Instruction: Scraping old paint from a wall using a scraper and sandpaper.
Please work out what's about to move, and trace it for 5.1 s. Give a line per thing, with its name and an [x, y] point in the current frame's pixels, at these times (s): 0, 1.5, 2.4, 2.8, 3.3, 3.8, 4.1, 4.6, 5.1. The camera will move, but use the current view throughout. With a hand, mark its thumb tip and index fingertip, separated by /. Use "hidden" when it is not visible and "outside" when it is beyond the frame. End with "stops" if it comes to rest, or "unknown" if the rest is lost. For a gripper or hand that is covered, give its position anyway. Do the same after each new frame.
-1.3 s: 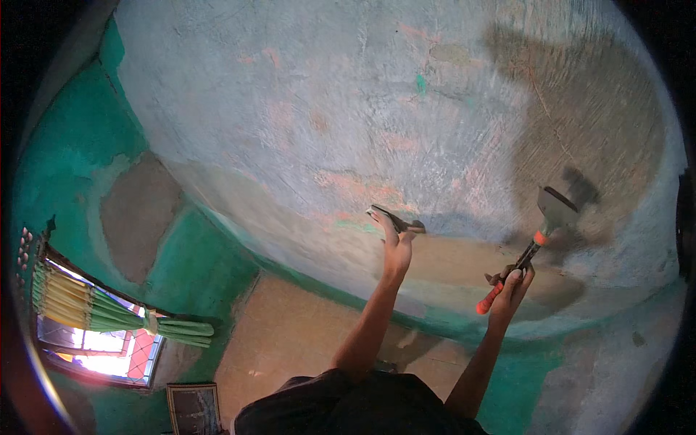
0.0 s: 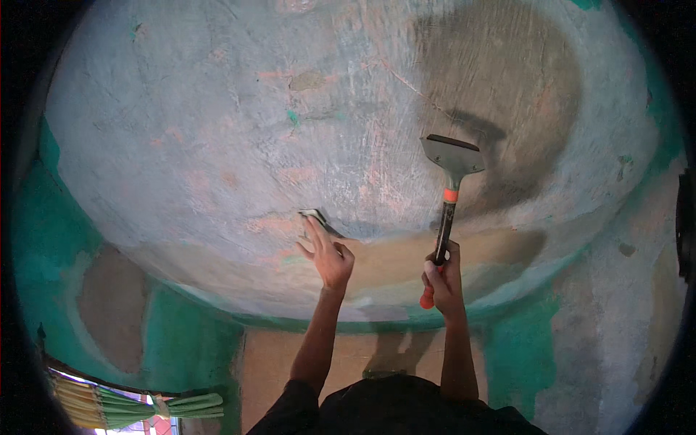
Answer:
long scraper with orange and black handle: [450, 199] [459, 197] [446, 184] [419, 188] [459, 198] stops
folded piece of sandpaper: [311, 215] [282, 200] [336, 128] [333, 132] [318, 197] [339, 225] [329, 199] [342, 224] [362, 234]
left hand: [336, 245]/[309, 219] [313, 223]/[289, 205] [339, 164]/[329, 130] [342, 169]/[324, 136] [346, 214]/[316, 195] [365, 237]/[338, 222] [362, 218]/[328, 202] [369, 237]/[340, 223] [376, 249]/[359, 232]
right hand: [429, 262]/[437, 243] [440, 274]/[442, 258] [445, 276]/[442, 261] [436, 277]/[434, 259] [454, 272]/[452, 281] [449, 269]/[446, 280] stops

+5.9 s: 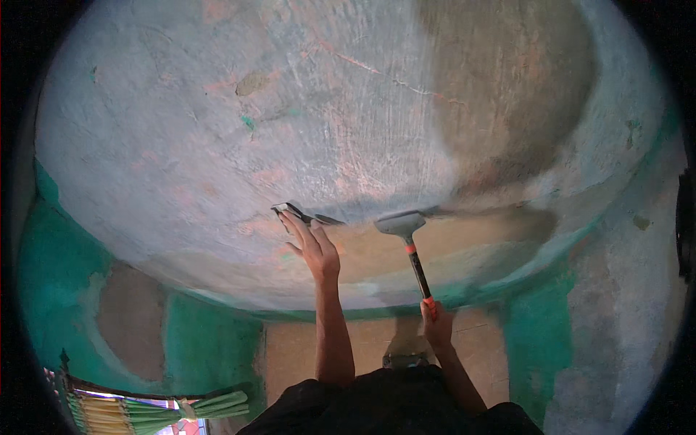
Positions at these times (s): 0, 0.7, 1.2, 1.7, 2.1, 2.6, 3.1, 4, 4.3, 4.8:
long scraper with orange and black handle: [412, 252] [417, 256] [419, 257] [418, 255] [416, 252] [414, 249] [415, 252] [414, 255] [413, 254] [387, 254]
right hand: [423, 305]/[428, 308] [419, 312]/[420, 312] [422, 313]/[423, 317] [420, 314]/[421, 318] [419, 312]/[420, 317] [419, 310]/[420, 314] [418, 312]/[419, 316] [417, 312]/[418, 315] [417, 310]/[418, 315] [405, 311]/[413, 316]

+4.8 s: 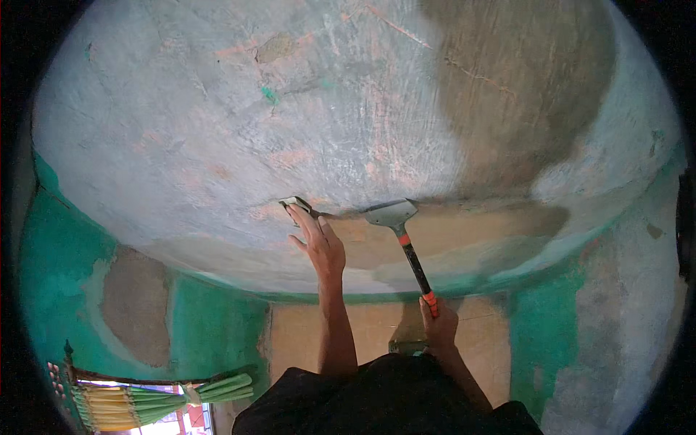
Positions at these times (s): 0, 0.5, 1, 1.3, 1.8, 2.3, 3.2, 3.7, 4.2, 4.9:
long scraper with orange and black handle: [406, 243] [404, 254] [398, 250] [401, 252] [399, 251] [396, 256] [390, 251] [393, 254] stops
right hand: [423, 303]/[430, 308] [414, 310]/[423, 310] [403, 310]/[409, 316] [402, 312]/[409, 315] [400, 310]/[405, 314] [400, 311]/[404, 315] [390, 308]/[397, 313] [396, 308]/[400, 316] [392, 316]/[398, 304] [392, 314]/[401, 315]

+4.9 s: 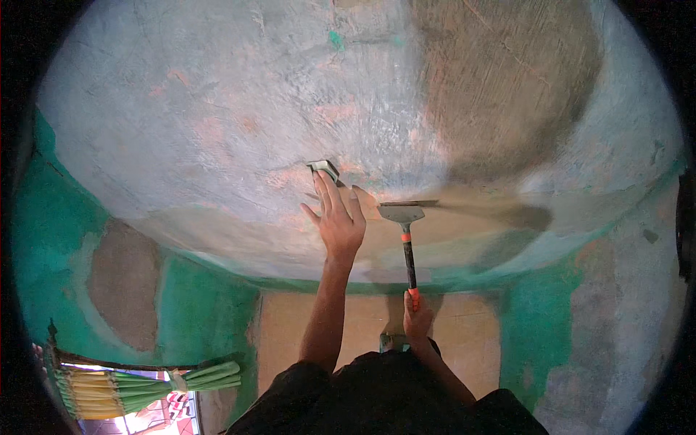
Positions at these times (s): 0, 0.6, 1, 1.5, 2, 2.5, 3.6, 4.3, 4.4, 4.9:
long scraper with orange and black handle: [407, 239] [404, 240] [396, 228] [396, 228] [399, 237] [399, 229] [405, 221] [483, 160] [480, 161] [444, 153]
folded piece of sandpaper: [325, 170] [326, 170] [324, 170] [326, 171] [328, 172] [327, 172] [328, 171] [368, 188] [367, 190] [305, 204]
right hand: [402, 298]/[410, 301] [405, 291]/[410, 299] [400, 286]/[410, 292] [404, 288]/[410, 296] [404, 294]/[410, 302] [401, 287]/[407, 297] [407, 283]/[413, 292] [470, 233]/[466, 245] [467, 231]/[464, 240] [475, 235]/[476, 244]

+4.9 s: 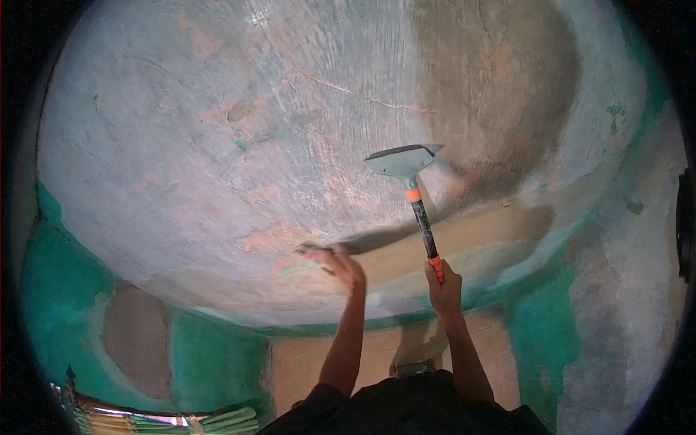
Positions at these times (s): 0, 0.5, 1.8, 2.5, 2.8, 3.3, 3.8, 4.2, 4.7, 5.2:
long scraper with orange and black handle: [414, 198] [439, 200] [470, 204] [473, 202] [476, 205] [474, 210] [472, 210] [475, 212] [477, 211] [470, 213]
folded piece of sandpaper: [308, 250] [324, 255] [333, 238] [324, 254] [319, 257] [310, 238] [295, 240] [296, 237] [313, 225] [310, 223]
left hand: [368, 249]/[346, 244] [352, 253]/[336, 243] [328, 235]/[335, 231] [327, 250]/[339, 240] [327, 249]/[341, 240] [310, 238]/[318, 231] [311, 238]/[289, 239] [317, 236]/[297, 232] [332, 229]/[307, 224] [327, 227]/[307, 223]
right hand: [449, 267]/[453, 275] [452, 265]/[454, 272] [475, 269]/[476, 278] [471, 267]/[470, 276] [475, 271]/[474, 280] [470, 271]/[468, 279] [467, 271]/[464, 276] stops

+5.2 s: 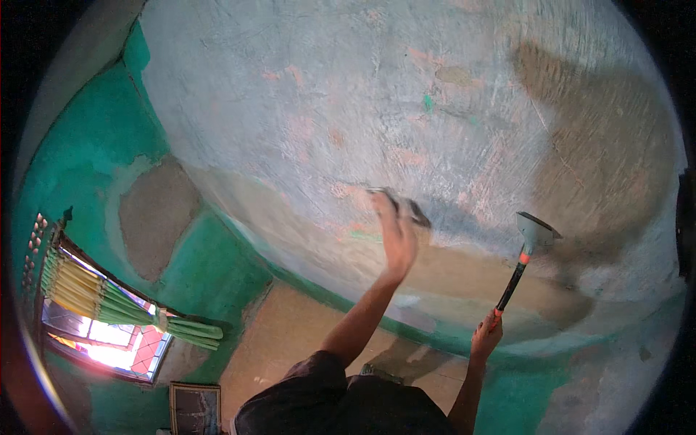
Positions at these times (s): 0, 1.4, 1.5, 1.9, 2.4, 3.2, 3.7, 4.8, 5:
long scraper with orange and black handle: [523, 260] [524, 261] [526, 260] [522, 261] [521, 261] [520, 262] [518, 263] [471, 263] [456, 260]
folded piece of sandpaper: [378, 195] [353, 194] [331, 191] [358, 192] [352, 190] [342, 190] [347, 192] [357, 191] [383, 200]
left hand: [396, 208]/[374, 193] [365, 197]/[340, 187] [356, 195]/[335, 187] [373, 202]/[345, 186] [379, 205]/[349, 186] [371, 199]/[345, 184] [373, 201]/[342, 185] [379, 206]/[350, 188] [394, 215]/[364, 196]
right hand: [490, 312]/[486, 316] [491, 313]/[486, 315] [491, 313]/[486, 315] [491, 313]/[485, 317] [491, 314]/[485, 317] [490, 315]/[485, 319] [486, 314]/[480, 319] [458, 316]/[457, 324] [443, 314]/[443, 323]

